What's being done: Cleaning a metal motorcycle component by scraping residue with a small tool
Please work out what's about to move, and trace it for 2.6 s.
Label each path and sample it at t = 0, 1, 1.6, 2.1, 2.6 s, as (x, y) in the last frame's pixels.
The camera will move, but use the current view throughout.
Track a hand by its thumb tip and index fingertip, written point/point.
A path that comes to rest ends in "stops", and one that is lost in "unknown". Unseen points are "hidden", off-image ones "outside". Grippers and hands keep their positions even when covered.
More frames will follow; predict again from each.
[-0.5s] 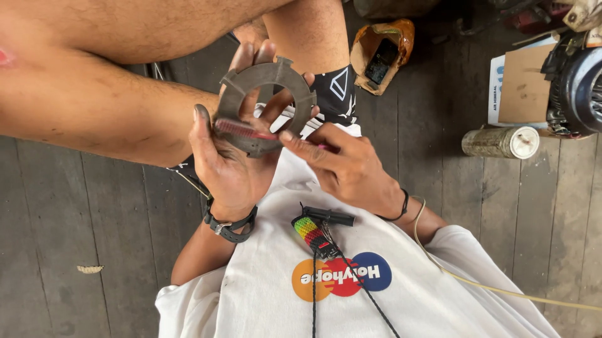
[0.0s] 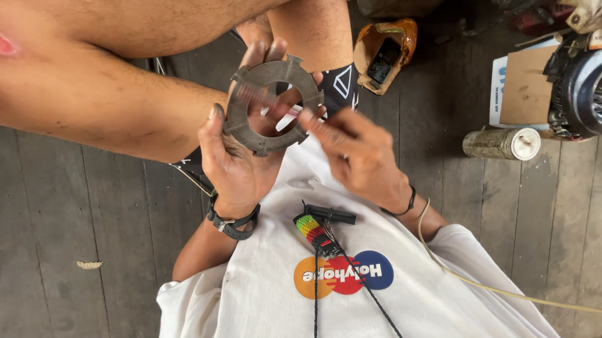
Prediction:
small red brush: (287, 111) (329, 89) (317, 107) (323, 85) (316, 94)
left hand: (217, 110)/(260, 44) (227, 96)/(287, 48) (220, 90)/(289, 39) (219, 94)/(285, 46) (215, 92)/(276, 41)
right hand: (323, 137)/(303, 116) (350, 117)/(341, 95) (337, 132)/(320, 113) (345, 117)/(333, 93) (338, 117)/(323, 96)

